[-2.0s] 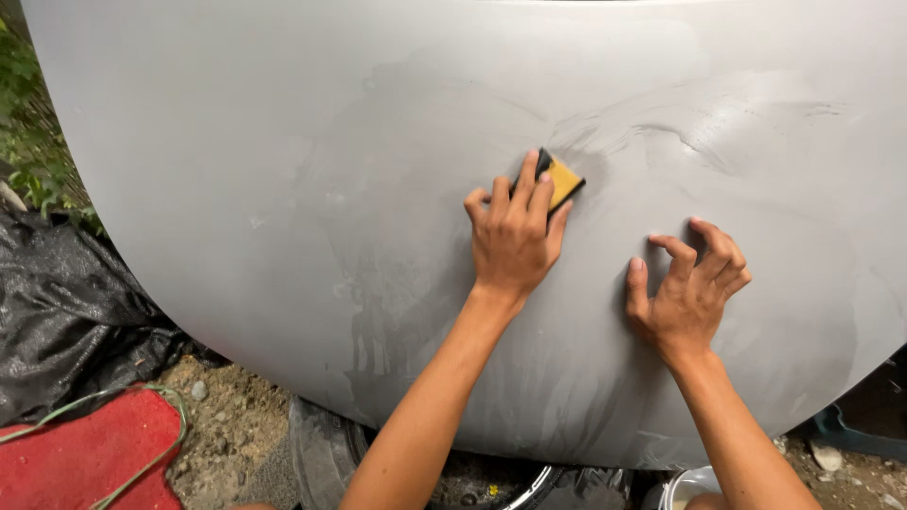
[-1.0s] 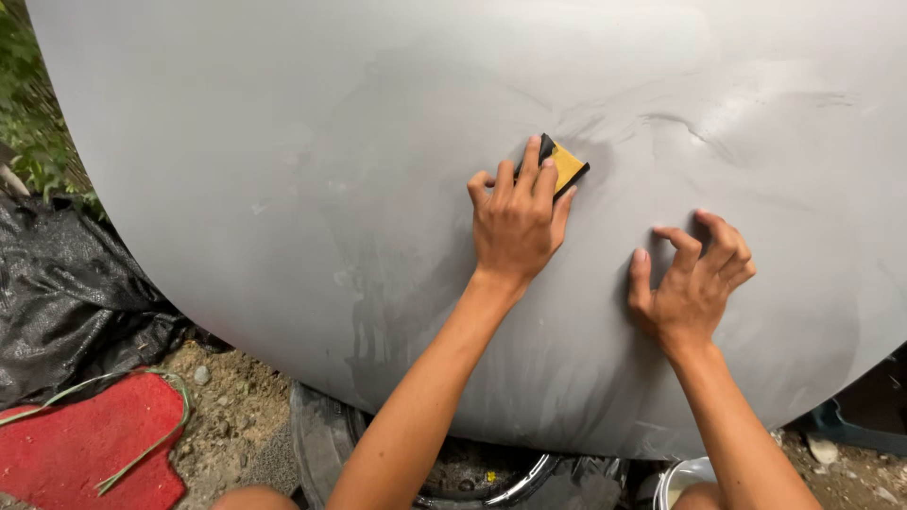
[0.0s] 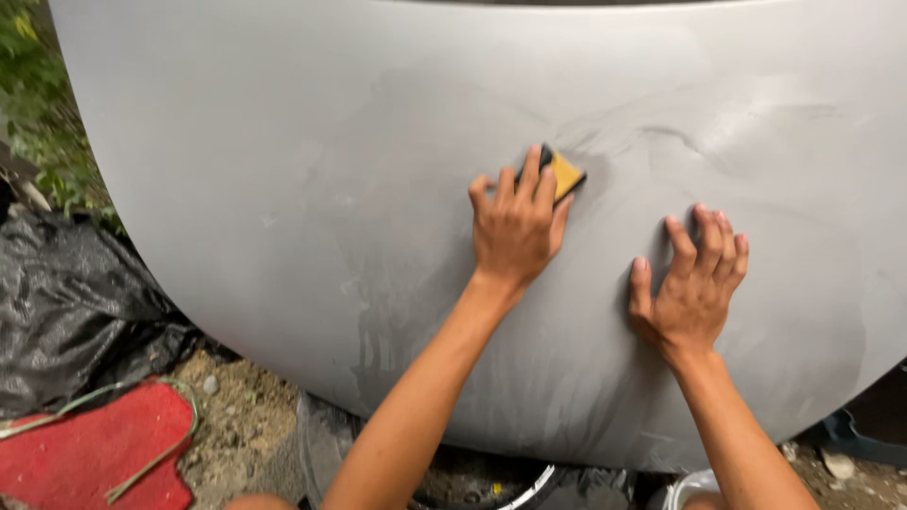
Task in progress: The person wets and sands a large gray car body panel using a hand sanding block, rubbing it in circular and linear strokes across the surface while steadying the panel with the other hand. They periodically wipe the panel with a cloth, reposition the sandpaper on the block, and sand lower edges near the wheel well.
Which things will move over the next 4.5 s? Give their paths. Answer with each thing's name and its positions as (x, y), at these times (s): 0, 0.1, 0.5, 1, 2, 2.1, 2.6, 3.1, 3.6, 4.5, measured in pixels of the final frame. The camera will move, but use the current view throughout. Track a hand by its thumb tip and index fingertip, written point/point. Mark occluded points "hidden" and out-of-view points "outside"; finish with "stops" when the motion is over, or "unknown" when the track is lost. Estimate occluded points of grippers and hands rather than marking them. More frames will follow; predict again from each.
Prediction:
yellow sanding block wrapped in black sandpaper: (550, 180) (553, 175) (548, 186) (544, 196) (487, 118) (565, 150) (473, 105) (487, 256) (530, 214) (516, 163)
left hand: (565, 205)/(547, 182) (564, 202)/(544, 178) (561, 206)/(544, 181) (558, 211)/(540, 183) (514, 139)/(492, 121) (569, 175)/(556, 151) (494, 137)/(478, 116) (492, 260)/(494, 252) (543, 234)/(538, 207) (528, 201)/(524, 178)

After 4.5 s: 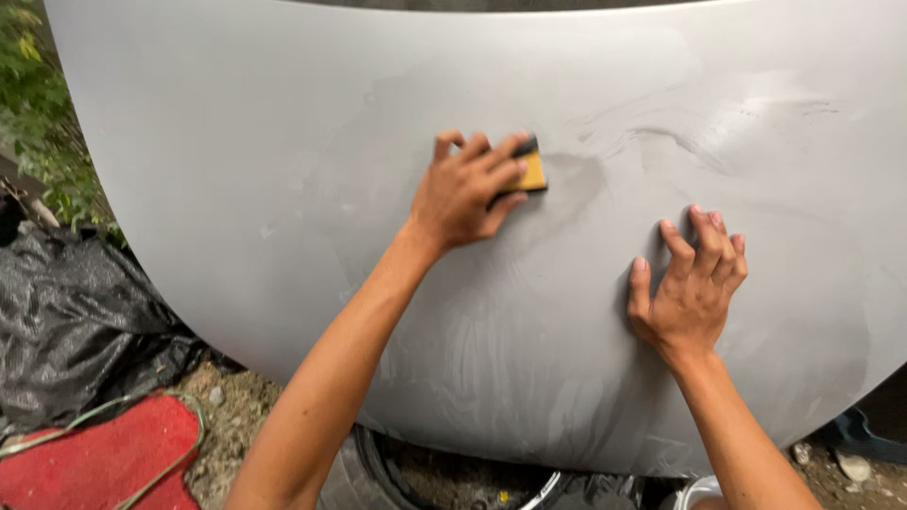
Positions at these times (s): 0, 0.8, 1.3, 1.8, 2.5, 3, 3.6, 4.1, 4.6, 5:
yellow sanding block wrapped in black sandpaper: (513, 167) (505, 165) (511, 177) (510, 175) (488, 148) (520, 186) (565, 276) (519, 126) (428, 248) (468, 289)
left hand: (526, 205)/(522, 182) (510, 204)/(508, 185) (509, 206)/(508, 187) (505, 201)/(505, 184) (498, 191)/(502, 177) (508, 201)/(508, 190) (568, 296)/(569, 273) (534, 162)/(521, 141) (443, 275)/(439, 255) (483, 302)/(463, 284)
right hand: (639, 260)/(668, 224) (638, 260)/(666, 224) (638, 261)/(668, 225) (638, 261)/(668, 225) (637, 261)/(666, 223) (639, 261)/(668, 224) (652, 259)/(667, 222) (648, 259)/(665, 224) (648, 257)/(667, 223) (564, 288)/(575, 254)

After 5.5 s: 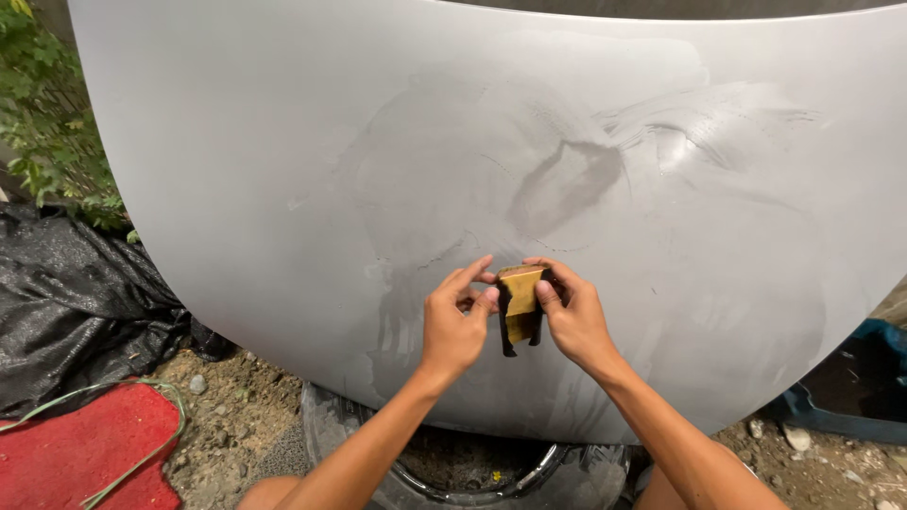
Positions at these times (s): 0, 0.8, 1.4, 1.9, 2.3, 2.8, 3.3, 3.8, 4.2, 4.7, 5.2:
yellow sanding block wrapped in black sandpaper: (520, 302) (519, 286) (589, 174) (590, 170) (566, 199) (547, 211) (565, 194) (526, 259) (562, 230) (574, 222) (676, 139)
left hand: (500, 292)/(491, 256) (503, 281)/(504, 286) (477, 291)/(467, 229) (479, 291)/(469, 228) (479, 291)/(470, 229) (477, 292)/(467, 230) (476, 290)/(465, 230) (473, 291)/(464, 230) (471, 294)/(460, 232) stops
right hand: (534, 283)/(525, 263) (498, 317)/(513, 270) (576, 193)/(582, 167) (568, 198)/(573, 173) (561, 215)/(564, 191) (551, 223)/(550, 197) (558, 222)/(561, 197) (551, 232)/(549, 207) (574, 225)/(576, 202) (582, 227)/(587, 206) (636, 173)/(649, 151)

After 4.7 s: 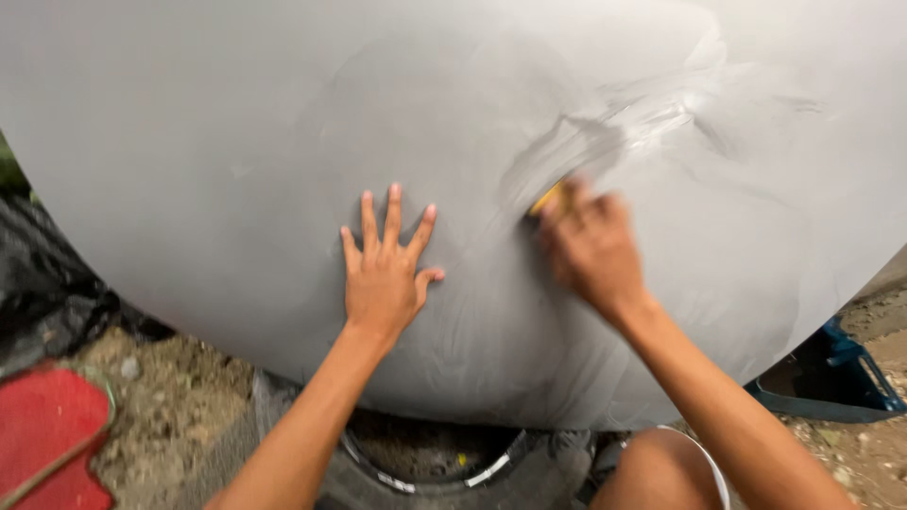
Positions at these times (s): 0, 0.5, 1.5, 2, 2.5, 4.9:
yellow sanding block wrapped in black sandpaper: (556, 205) (667, 122) (498, 187) (469, 192) (455, 240) hidden
left hand: (441, 273)/(431, 209) (440, 276)/(431, 211) (423, 283)/(402, 203) (425, 286)/(383, 198) (422, 282)/(383, 197) (413, 275)/(374, 198)
right hand: (564, 211)/(571, 189) (622, 156)/(638, 133) (508, 204)/(512, 173) (486, 201)/(482, 177) (476, 247)/(473, 225) unknown

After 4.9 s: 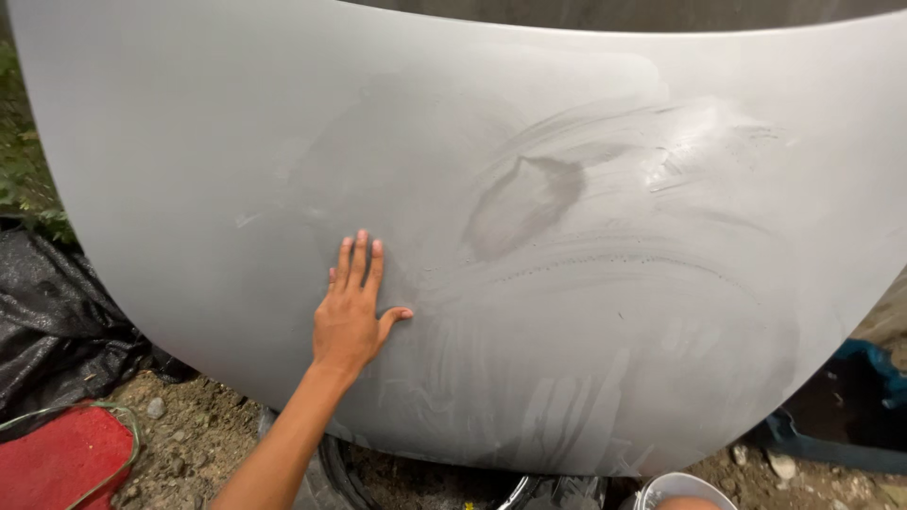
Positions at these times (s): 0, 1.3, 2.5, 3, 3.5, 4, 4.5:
yellow sanding block wrapped in black sandpaper: hidden (386, 94) (893, 315) (535, 206) (470, 405) (670, 458) outside
gray wiping cloth: hidden (430, 52) (840, 320) (587, 178) (474, 345) (674, 409) (726, 487)
left hand: (413, 313)/(374, 241) (426, 320)/(389, 251) (369, 279)/(342, 235) (364, 283)/(338, 236) (355, 290)/(338, 240) (360, 280)/(339, 235) (370, 274)/(340, 233)

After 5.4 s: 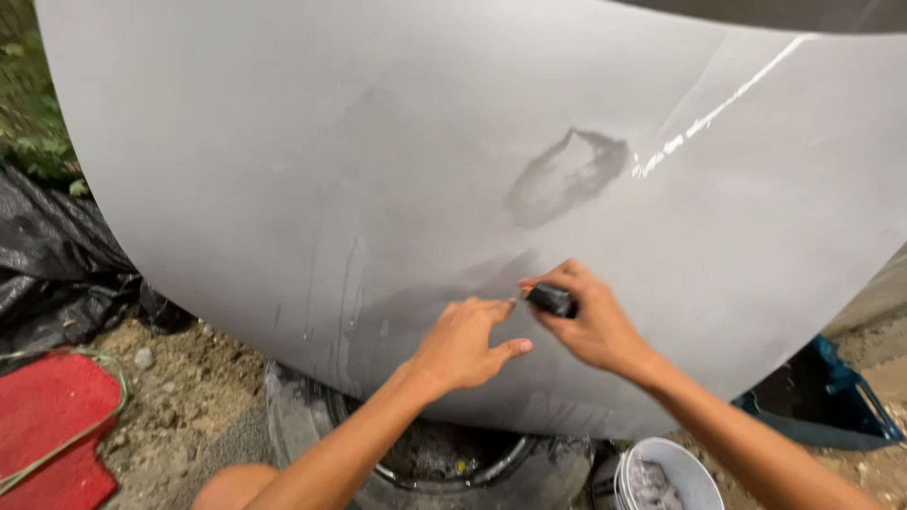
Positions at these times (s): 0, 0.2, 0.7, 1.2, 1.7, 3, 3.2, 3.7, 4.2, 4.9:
yellow sanding block wrapped in black sandpaper: (550, 297) (530, 292) (512, 312) (520, 315) (506, 304) (441, 275) (440, 276) (442, 286) (515, 187) (507, 152)
left hand: (524, 340)/(510, 308) (519, 317)/(511, 313) (497, 287)/(497, 285) (499, 297)/(490, 302) (499, 289)/(479, 296) (457, 297)/(432, 293) (456, 303)/(431, 295) (456, 311)/(446, 264) (514, 201)/(555, 178) (512, 181)/(553, 159)
right hand: (536, 311)/(526, 287) (514, 304)/(519, 262) (525, 278)/(511, 267) (527, 277)/(518, 268) (520, 271)/(512, 259) (591, 205)/(627, 153) (605, 190)/(650, 139) (547, 253)/(556, 210) (614, 257)/(630, 223) (604, 257)/(620, 223)

